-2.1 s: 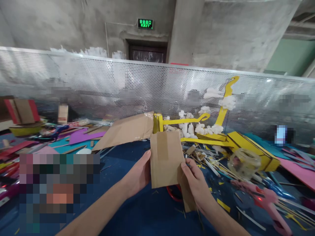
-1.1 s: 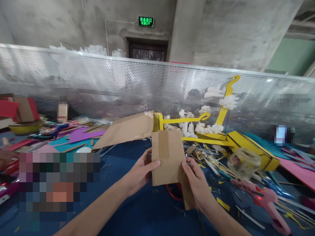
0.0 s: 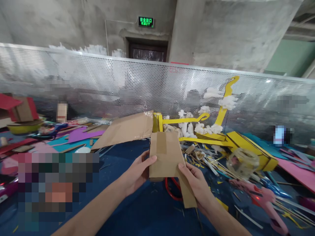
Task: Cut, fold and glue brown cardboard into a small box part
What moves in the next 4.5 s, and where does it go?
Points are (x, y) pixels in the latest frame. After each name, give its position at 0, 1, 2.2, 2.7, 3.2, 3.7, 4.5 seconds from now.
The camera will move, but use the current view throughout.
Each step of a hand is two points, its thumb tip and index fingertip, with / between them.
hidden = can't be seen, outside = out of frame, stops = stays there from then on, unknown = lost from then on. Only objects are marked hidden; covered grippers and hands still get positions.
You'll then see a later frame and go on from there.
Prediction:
flat brown cardboard sheet with a tab: (167, 157) (166, 157) (172, 157) (178, 165) (177, 185) (170, 180) (172, 167)
small folded cardboard box part: (157, 179) (156, 179) hidden (159, 156) (159, 165) (155, 162) (156, 159)
left hand: (159, 156)/(157, 150) (159, 158)/(157, 149) (161, 169)/(161, 149) (156, 166)/(154, 147) (148, 163)/(158, 162) (145, 163)/(156, 158) (156, 163)/(155, 147)
right hand: (179, 163)/(173, 163) (179, 163)/(172, 162) (181, 167)/(176, 161) (193, 161)/(188, 154) (181, 165)/(173, 160) (179, 171)/(173, 158) (177, 170)/(173, 158)

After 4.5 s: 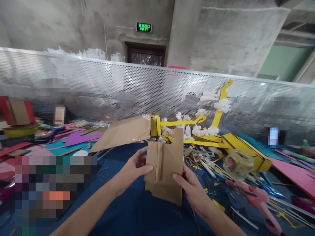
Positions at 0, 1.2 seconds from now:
flat brown cardboard sheet with a tab: (169, 169) (160, 136)
small folded cardboard box part: (154, 162) (143, 149)
left hand: (153, 166)/(152, 150) (151, 159)/(145, 144)
right hand: (174, 173)/(170, 160) (173, 175)/(173, 168)

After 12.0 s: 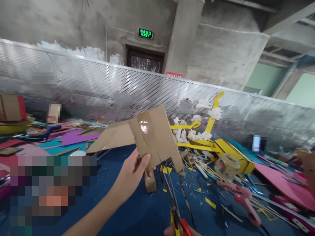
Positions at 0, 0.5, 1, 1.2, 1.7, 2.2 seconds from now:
flat brown cardboard sheet with a tab: (155, 138) (166, 145) (170, 153) (176, 163) (175, 166) (174, 166)
red and yellow handled scissors: hidden hidden (222, 189) (202, 185) stops
left hand: (151, 155)/(152, 153) (155, 160)/(158, 157) (159, 163)/(161, 159) (164, 170)/(164, 170) (168, 176)/(170, 170) (162, 166)/(162, 174)

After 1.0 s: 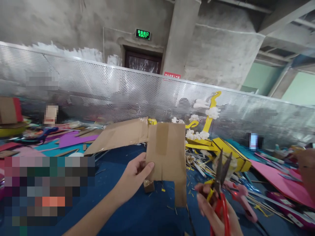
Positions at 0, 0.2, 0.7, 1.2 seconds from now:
flat brown cardboard sheet with a tab: (167, 153) (173, 163) (172, 166) (172, 166)
red and yellow handled scissors: (218, 187) (198, 184) stops
left hand: (156, 163)/(158, 160) (161, 170)/(161, 171) (165, 176)/(167, 170) (159, 166)/(159, 175)
right hand: (198, 195)/(202, 193) (184, 184)/(185, 179) (180, 183)/(182, 177) (181, 185)/(181, 176)

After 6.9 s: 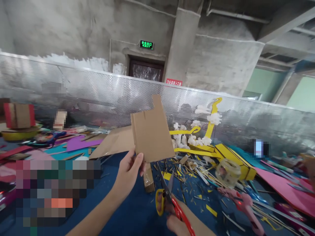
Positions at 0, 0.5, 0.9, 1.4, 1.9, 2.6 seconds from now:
flat brown cardboard sheet with a tab: (152, 134) (172, 135) (173, 141) stops
red and yellow handled scissors: (168, 196) (169, 180) (174, 179) (172, 179) stops
left hand: (145, 152)/(146, 153) (163, 148)/(162, 152) (165, 156)/(164, 159) (166, 156)/(165, 156) (166, 156)/(166, 157) (164, 155)/(163, 157)
right hand: (165, 209)/(159, 202) (165, 187)/(162, 179) (169, 186)/(166, 179) (168, 186)/(165, 181) (168, 186)/(165, 181) (166, 180)/(165, 184)

